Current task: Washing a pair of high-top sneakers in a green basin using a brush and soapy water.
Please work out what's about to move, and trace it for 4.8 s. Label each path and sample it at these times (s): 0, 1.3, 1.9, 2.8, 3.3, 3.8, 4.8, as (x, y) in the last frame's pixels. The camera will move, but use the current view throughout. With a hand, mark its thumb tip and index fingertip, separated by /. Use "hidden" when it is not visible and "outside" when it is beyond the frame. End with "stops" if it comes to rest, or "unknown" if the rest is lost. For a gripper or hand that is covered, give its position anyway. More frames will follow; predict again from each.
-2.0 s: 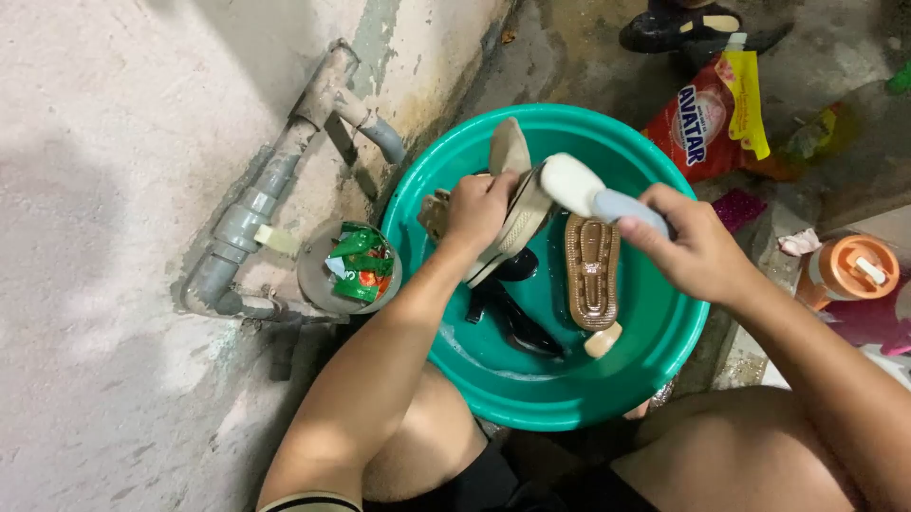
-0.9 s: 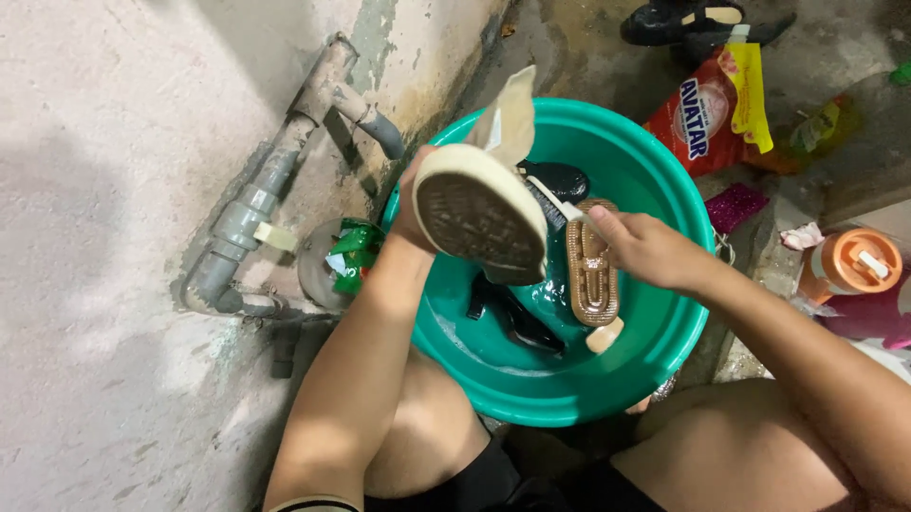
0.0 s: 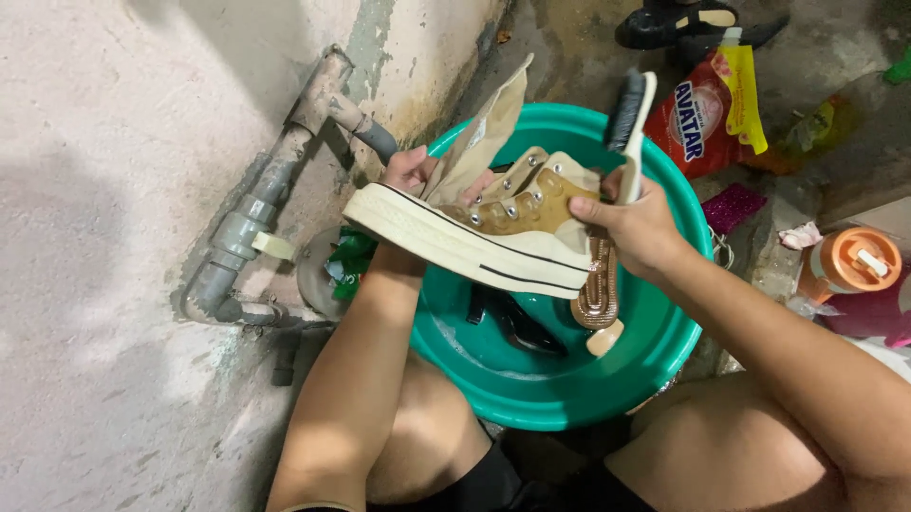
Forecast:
tan and cream high-top sneaker: (491, 228) (599, 237) (590, 230) (570, 230) (565, 253) (561, 235) (554, 231)
white scrub brush with grey handle: (632, 145) (725, 110) (727, 117) (656, 138) (614, 179) (633, 150) (628, 120)
left hand: (413, 136)/(418, 196) (545, 258)/(521, 240) (530, 229)/(526, 214) (531, 221)/(513, 221) (538, 267)/(525, 242) (521, 241)/(508, 227) (566, 232)/(537, 229)
right hand: (564, 204)/(608, 200) (656, 179)/(689, 153) (647, 174)/(677, 150) (588, 176)/(636, 160) (568, 210)/(614, 190) (582, 197)/(626, 181) (571, 194)/(622, 181)

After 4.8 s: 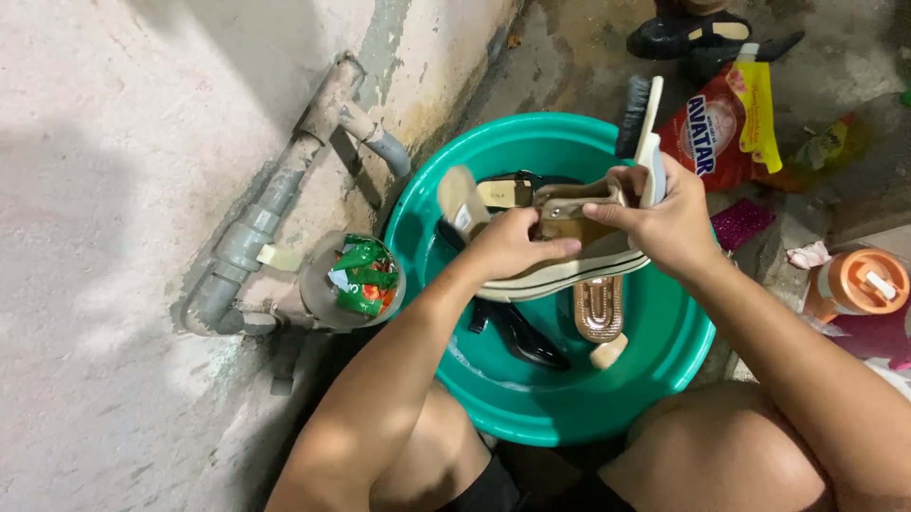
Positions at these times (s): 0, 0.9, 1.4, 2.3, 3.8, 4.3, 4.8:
tan and cream high-top sneaker: (567, 247) (527, 221) (511, 213) (513, 215) (521, 215) stops
white scrub brush with grey handle: (646, 139) (583, 274) (573, 305) (590, 302) (569, 241) (578, 225) (599, 197)
left hand: (580, 249)/(549, 242) (527, 169)/(520, 187) (508, 165)/(510, 174) (514, 171)/(503, 183) (523, 172)/(502, 187) stops
right hand: (586, 212)/(638, 200) (585, 284)/(612, 271) (583, 309)/(590, 303) (613, 304)/(608, 292) (599, 265)/(588, 226) (608, 257)/(605, 213) (623, 232)/(625, 192)

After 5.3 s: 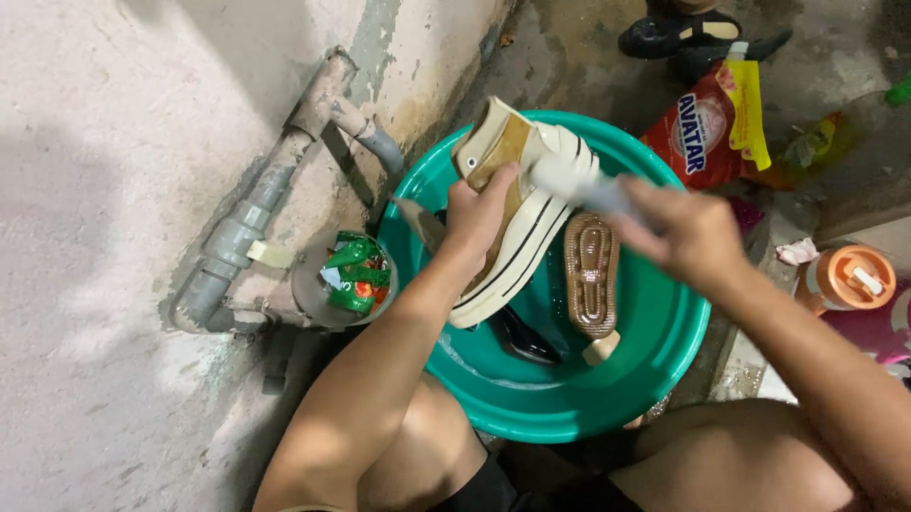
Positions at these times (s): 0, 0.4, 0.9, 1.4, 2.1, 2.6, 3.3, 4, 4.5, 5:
tan and cream high-top sneaker: (522, 206) (524, 205) (522, 199) (521, 200) (532, 214) (537, 231) (533, 231) (510, 204) (494, 202) (493, 202)
white scrub brush with grey handle: (589, 189) (559, 257) (576, 216) (593, 197) (574, 214) (599, 201) (590, 207) (633, 190) (592, 300) (561, 287)
heeled shoe with ribbed brown sole: (591, 284) (591, 284) (591, 284) (591, 284) (591, 284) (591, 284) (591, 284) (591, 284) (591, 284) (565, 263)
left hand: (522, 162)/(506, 177) (518, 161)/(505, 178) (520, 152)/(500, 169) (518, 158)/(504, 168) (516, 145)/(518, 168) (532, 161)/(537, 199) (515, 163)/(523, 210) (491, 153)/(498, 191) (492, 191)/(482, 174) (481, 208)/(478, 187)
right hand: (621, 224)/(624, 187) (594, 281)/(592, 254) (613, 249)/(614, 216) (622, 233)/(622, 192) (609, 245)/(614, 218) (625, 233)/(625, 193) (620, 240)/(625, 204) (646, 214)/(656, 196) (612, 314)/(601, 304) (565, 287)/(565, 296)

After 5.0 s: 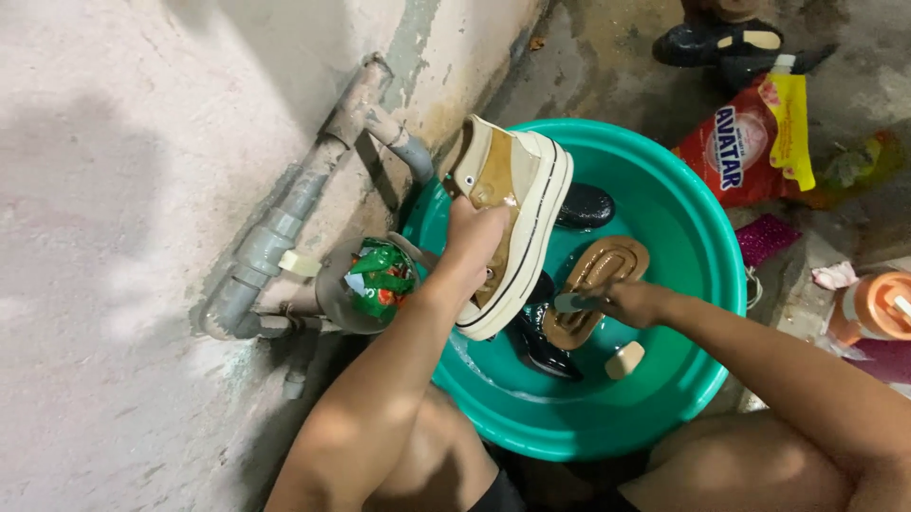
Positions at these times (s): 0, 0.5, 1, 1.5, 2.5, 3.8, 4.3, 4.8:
tan and cream high-top sneaker: (518, 216) (520, 223) (530, 212) (570, 206) (553, 232) (529, 240) (533, 239) (549, 231)
white scrub brush with grey handle: (581, 302) (610, 245) (648, 291) (696, 269) (699, 159) (625, 332) (632, 309) (675, 179)
heeled shoe with ribbed brown sole: (598, 292) (587, 285) (580, 300) stops
left hand: (506, 223)/(502, 200) (503, 231)/(508, 197) (500, 208)/(504, 177) (546, 212)/(567, 171) (519, 181)/(550, 197) (555, 185)/(525, 209) (550, 196)/(530, 206) (532, 193)/(560, 208)
right hand: (585, 302)/(584, 310) (626, 266)/(622, 247) (676, 323)/(684, 325) (737, 272)/(737, 265) (703, 188)/(703, 186) (648, 329)/(650, 334) (665, 304)/(669, 308) (692, 211)/(697, 192)

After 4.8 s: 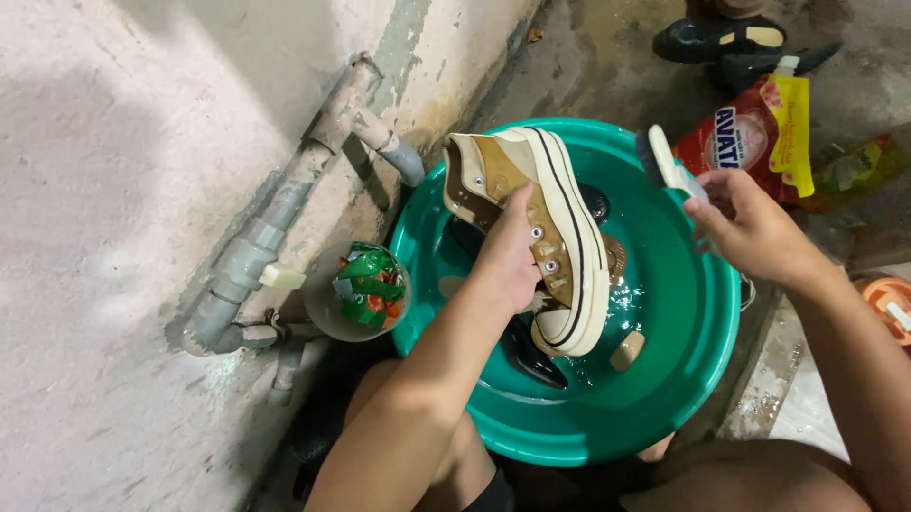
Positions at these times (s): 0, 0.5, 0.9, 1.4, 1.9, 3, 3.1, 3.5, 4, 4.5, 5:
tan and cream high-top sneaker: (541, 228) (535, 225) (555, 217) (562, 205) (565, 200) (549, 197) (550, 202) (552, 201) (553, 206) (548, 213) (542, 208)
white scrub brush with grey handle: (675, 174) (587, 277) (611, 230) (635, 214) (616, 220) (605, 231) (579, 267) (640, 203) (556, 282) (554, 281) (611, 212)
left hand: (524, 187)/(553, 203) (508, 185)/(545, 197) (544, 192)/(554, 208) (551, 191)/(562, 200) (562, 188)/(568, 193) (539, 172)/(534, 197) (541, 172)/(534, 194) (560, 171)/(551, 196) (547, 181)/(535, 205) (548, 184)/(534, 204) (554, 181)/(540, 198)
right hand: (690, 209)/(696, 188) (598, 291)/(581, 241) (619, 237)/(618, 204) (645, 217)/(655, 188) (630, 228)/(644, 197) (612, 251)/(619, 215) (592, 282)/(590, 250) (639, 226)/(647, 180) (577, 295)/(571, 270) (572, 297)/(561, 267) (628, 241)/(628, 197)

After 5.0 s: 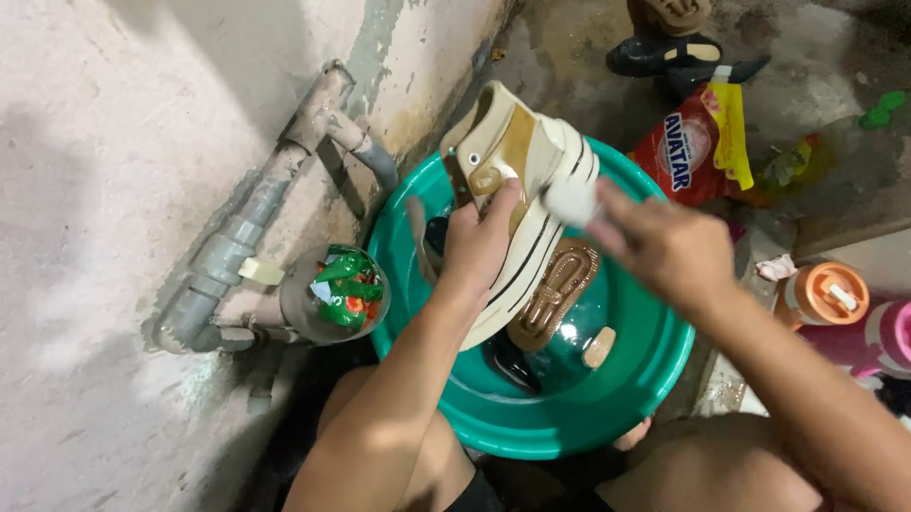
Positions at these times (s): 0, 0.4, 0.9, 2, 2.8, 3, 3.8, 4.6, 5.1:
tan and cream high-top sneaker: (521, 206) (535, 205) (518, 201) (524, 235) (540, 235) (537, 242) (542, 248) (531, 246) (535, 251)
white scrub brush with grey handle: (584, 208) (538, 292) (628, 193) (646, 166) (594, 218) (574, 240) (618, 205) (595, 210) (560, 257)
left hand: (530, 179)/(519, 199) (535, 185)/(519, 210) (532, 198)/(515, 197) (482, 178)/(508, 184) (504, 177)/(528, 202) (503, 175)/(531, 196) (511, 182)/(529, 208) (510, 166)/(521, 203) (508, 174)/(513, 210)
right hand: (601, 233)/(597, 193) (552, 302)/(538, 276) (623, 225)/(640, 183) (664, 191)/(664, 151) (618, 236)/(608, 197) (598, 254)/(586, 221) (627, 227)/(630, 185) (604, 236)/(604, 195) (580, 271)/(568, 246)

